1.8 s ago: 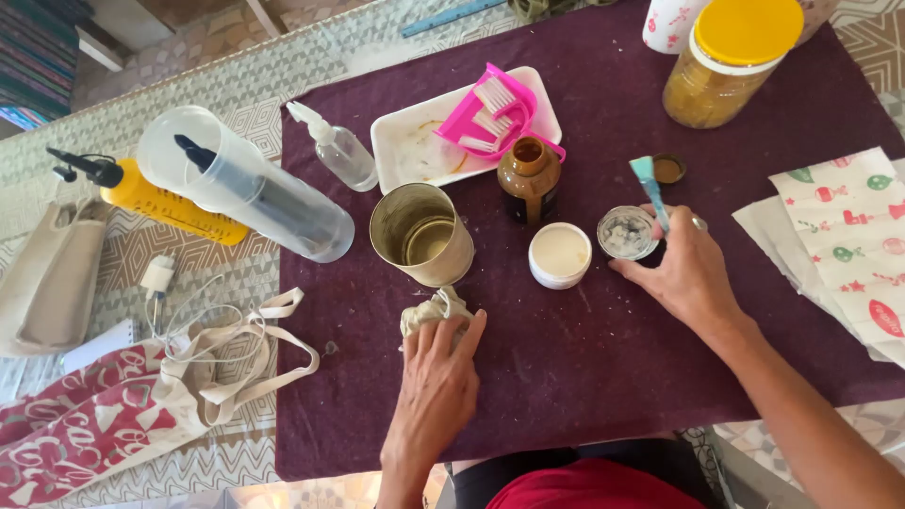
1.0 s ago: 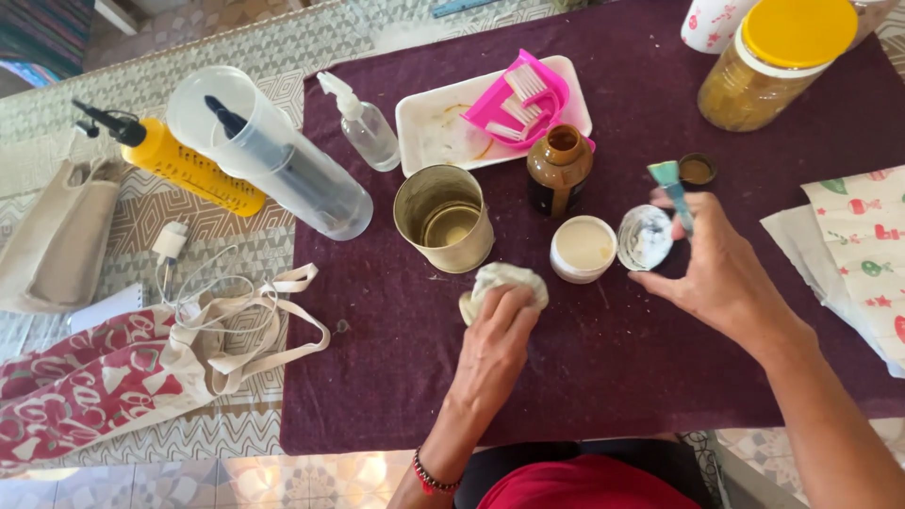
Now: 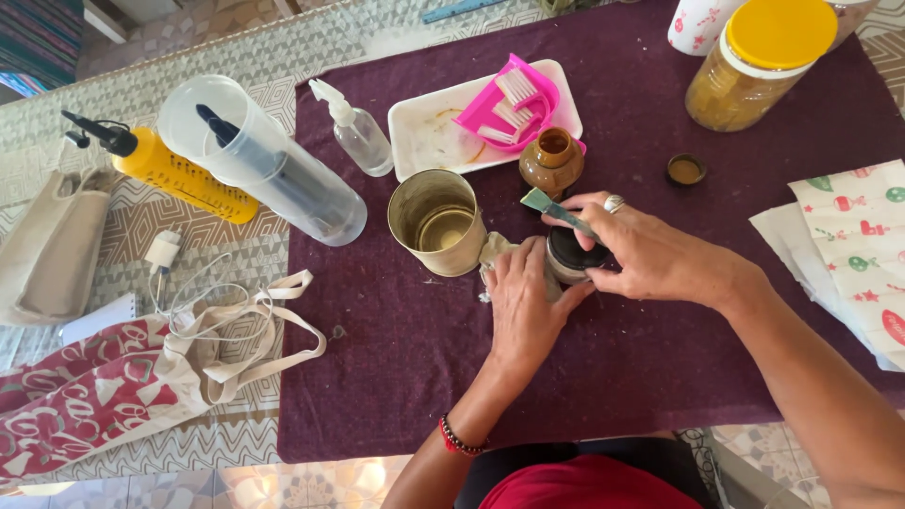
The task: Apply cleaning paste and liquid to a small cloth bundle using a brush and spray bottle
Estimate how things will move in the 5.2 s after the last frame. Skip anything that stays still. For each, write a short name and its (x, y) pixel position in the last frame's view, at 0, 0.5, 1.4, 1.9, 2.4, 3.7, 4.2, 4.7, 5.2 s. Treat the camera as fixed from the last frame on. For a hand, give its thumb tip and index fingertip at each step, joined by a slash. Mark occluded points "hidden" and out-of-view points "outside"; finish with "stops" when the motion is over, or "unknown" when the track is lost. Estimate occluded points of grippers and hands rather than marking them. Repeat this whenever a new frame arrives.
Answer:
teal paintbrush: (563, 215) (559, 220) (607, 219) (621, 222) (617, 228) (609, 231) (634, 213) (638, 212) (598, 230)
small crumpled cloth bundle: (496, 262) (568, 248) stops
black jar lid: (580, 245) (575, 249) (575, 249) (584, 249) (583, 264) (587, 257) (608, 254) (605, 255) (589, 259)
small white paste jar: (568, 260) (565, 265) (564, 265) (576, 261) (579, 274) (576, 270) (593, 270) (590, 268) (577, 271)
left hand: (595, 289)/(546, 239) (591, 281)/(530, 223) (584, 281)/(524, 217) unknown
right hand: (592, 278)/(593, 250) (581, 283)/(589, 250) (574, 288)/(602, 244) (580, 280)/(617, 260) (565, 299)/(617, 262) (582, 287)/(622, 255) (606, 289)/(637, 249) (582, 287)/(637, 248) (586, 287)/(610, 225)

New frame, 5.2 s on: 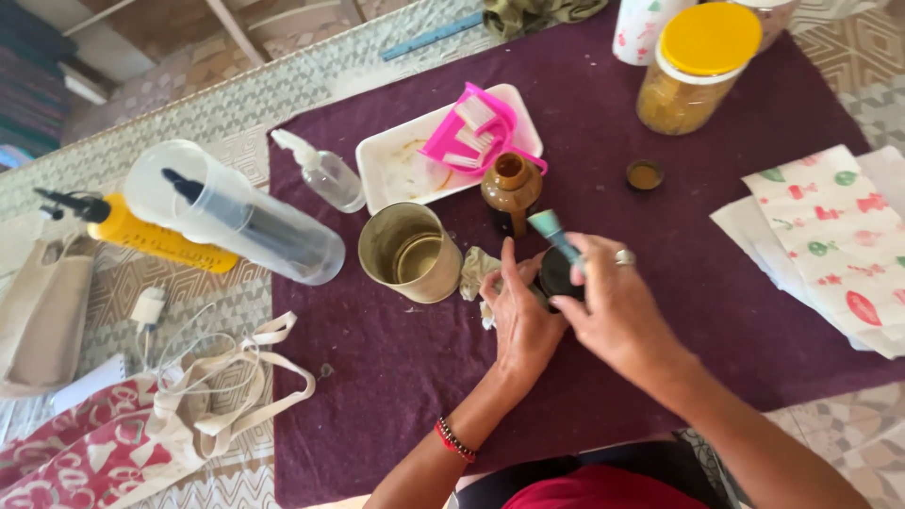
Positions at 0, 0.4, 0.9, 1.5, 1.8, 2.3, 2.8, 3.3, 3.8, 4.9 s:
teal paintbrush: (564, 245) (631, 152) (606, 82) (666, 131) (633, 175) (640, 219) (629, 257) (613, 266) (651, 234) (631, 242)
small crumpled cloth bundle: (478, 277) (495, 286) (511, 293) (531, 298) (479, 299) (515, 292) (524, 290) stops
black jar lid: (560, 273) (603, 207) (586, 136) stops
small white paste jar: (552, 286) (589, 228) (580, 158) stops
small brown bottle cap: (645, 175) (645, 176) (645, 177) (645, 179) (602, 227) (585, 252) stops
left hand: (570, 299)/(507, 239) (572, 316)/(533, 264) (542, 307)/(549, 300) (562, 324)/(561, 295) (521, 300)/(522, 300) (549, 303)/(521, 311) (540, 303)/(521, 311) (545, 304)/(528, 307) (548, 304)/(523, 316) (536, 303)/(526, 316)
right hand: (560, 301)/(574, 239) (585, 238)/(624, 164) (568, 164)/(610, 108) (625, 192)/(666, 163) (589, 243)/(626, 211) (654, 243)/(640, 244) (632, 266)/(634, 259) (612, 267)/(609, 263) (669, 230)/(659, 228) (643, 235)/(640, 232)

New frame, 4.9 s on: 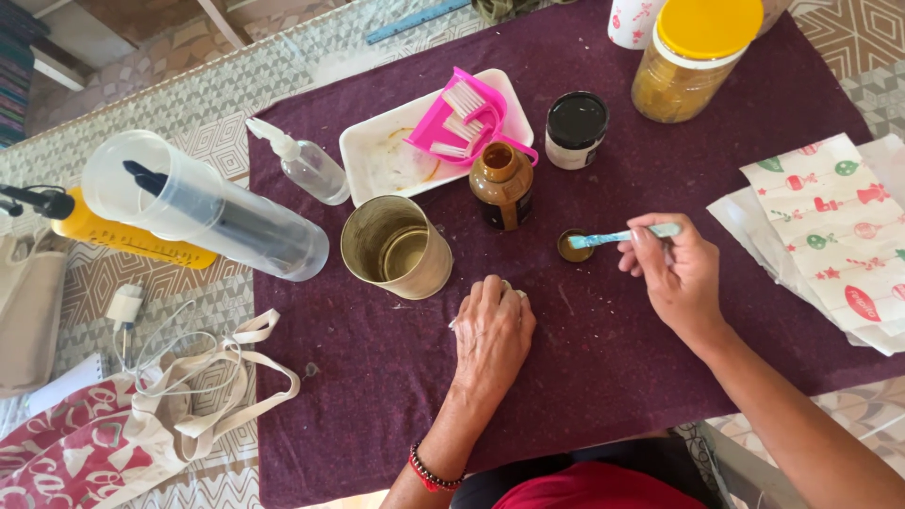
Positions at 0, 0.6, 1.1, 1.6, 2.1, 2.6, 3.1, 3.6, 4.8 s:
teal paintbrush: (622, 236) (639, 221) (484, 278) (446, 309) (449, 304) (470, 284) (483, 274) (489, 263) (493, 295)
small crumpled cloth bundle: (506, 294) (507, 295) (420, 351) (419, 356) (418, 357) (420, 358) (420, 359) (420, 357) (341, 406)
left hand: (524, 300)/(514, 313) (528, 298)/(513, 307) (435, 334)/(433, 353) (430, 337)/(424, 352) (432, 337)/(425, 350) (431, 337)/(425, 349) (431, 338)/(425, 349) (429, 339)/(425, 351) (353, 299)/(358, 287)
right hand: (634, 229)/(631, 226) (655, 219)/(656, 217) (512, 315)/(498, 277) (477, 339)/(454, 304) (478, 335)/(458, 298) (494, 317)/(476, 280) (500, 305)/(484, 269) (507, 298)/(492, 260) (523, 342)/(502, 340)

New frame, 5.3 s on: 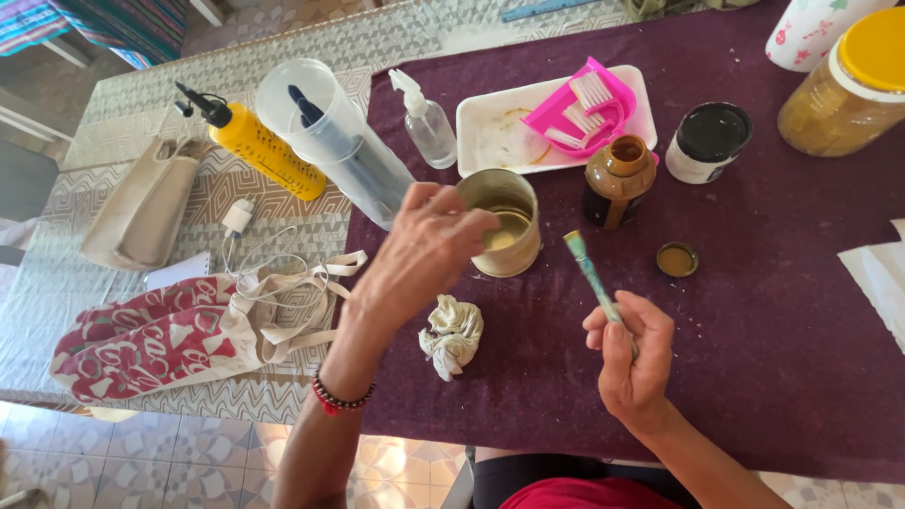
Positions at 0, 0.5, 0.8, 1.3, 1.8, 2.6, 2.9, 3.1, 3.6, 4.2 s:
teal paintbrush: (595, 283) (566, 293) (521, 305) (555, 285) (580, 268) (554, 287) (526, 301) (576, 266) (558, 283) (562, 300)
left hand: (483, 239)/(493, 220) (531, 248)/(520, 203) (420, 224)/(397, 198) (420, 264)/(408, 251) (425, 267)/(412, 252) (450, 282)/(425, 251) (471, 290)/(442, 245) (472, 291)/(439, 248) (472, 292)/(437, 247) (467, 279)/(438, 242)
right hand: (614, 326)/(621, 297) (581, 326)/(578, 313) (544, 338)/(532, 326) (569, 316)/(561, 302) (590, 304)/(583, 286) (563, 320)/(554, 313) (550, 331)/(537, 329) (584, 306)/(573, 299) (572, 310)/(561, 302) (578, 327)/(567, 325)

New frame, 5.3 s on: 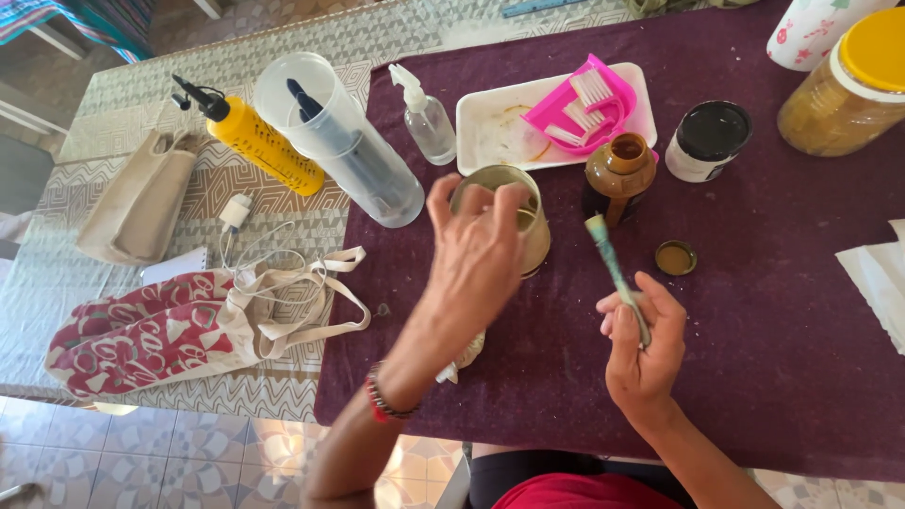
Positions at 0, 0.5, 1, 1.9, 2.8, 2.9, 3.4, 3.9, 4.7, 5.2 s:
teal paintbrush: (618, 279) (576, 280) (549, 296) (539, 310) (522, 306) (531, 297) (595, 282) (605, 289) (580, 272) (565, 288)
open gold tin can: (505, 219) (512, 226) (505, 221) (507, 222) (506, 219) (505, 218) (507, 222) (508, 226) (526, 219) (517, 219)
left hand: (524, 227)/(522, 199) (449, 233)/(424, 194) (461, 295)/(431, 235) (473, 304)/(426, 235) (489, 296)/(451, 238) (490, 295)/(450, 237) (478, 249)/(470, 204) (493, 260)/(510, 207) (519, 229)/(502, 196) (506, 290)/(469, 219)
right hand: (625, 311)/(636, 281) (586, 318)/(586, 305) (565, 332)/(568, 323) (557, 334)/(566, 352) (549, 332)/(552, 338) (554, 326)/(557, 331) (609, 311)/(615, 318) (624, 322)/(633, 332) (591, 311)/(586, 297) (580, 316)/(577, 313)

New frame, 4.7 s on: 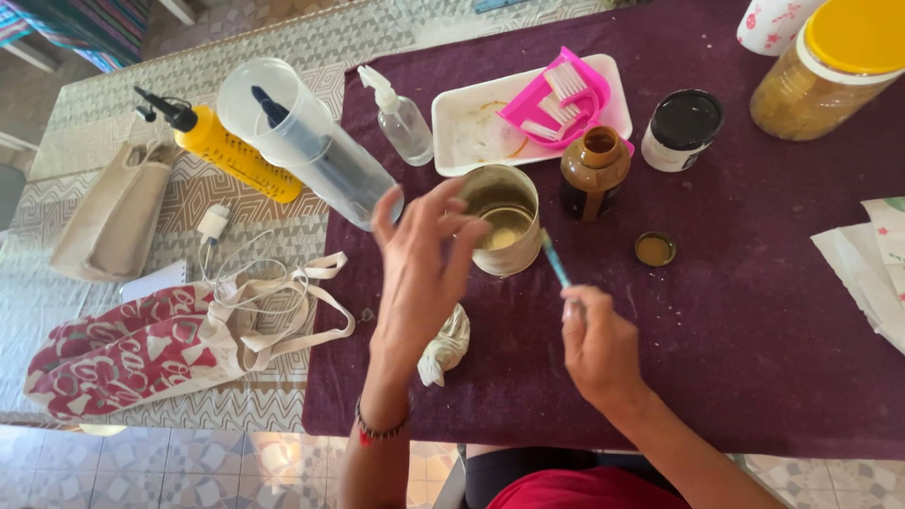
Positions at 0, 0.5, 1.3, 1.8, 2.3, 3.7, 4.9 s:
teal paintbrush: (560, 269) (546, 285) (596, 263) (698, 264) (701, 261) (571, 252) (596, 231)
left hand: (493, 229)/(474, 197) (482, 292)/(441, 223) (479, 286)/(436, 222) (462, 254)/(452, 223) (481, 247)/(475, 206) (467, 276)/(447, 218) (496, 307)/(444, 228)
right hand: (572, 307)/(567, 294) (563, 313)/(559, 309) (611, 291)/(617, 284) (721, 267)/(714, 263) (728, 259)/(719, 257) (588, 294)/(579, 260) (614, 278)/(595, 245)

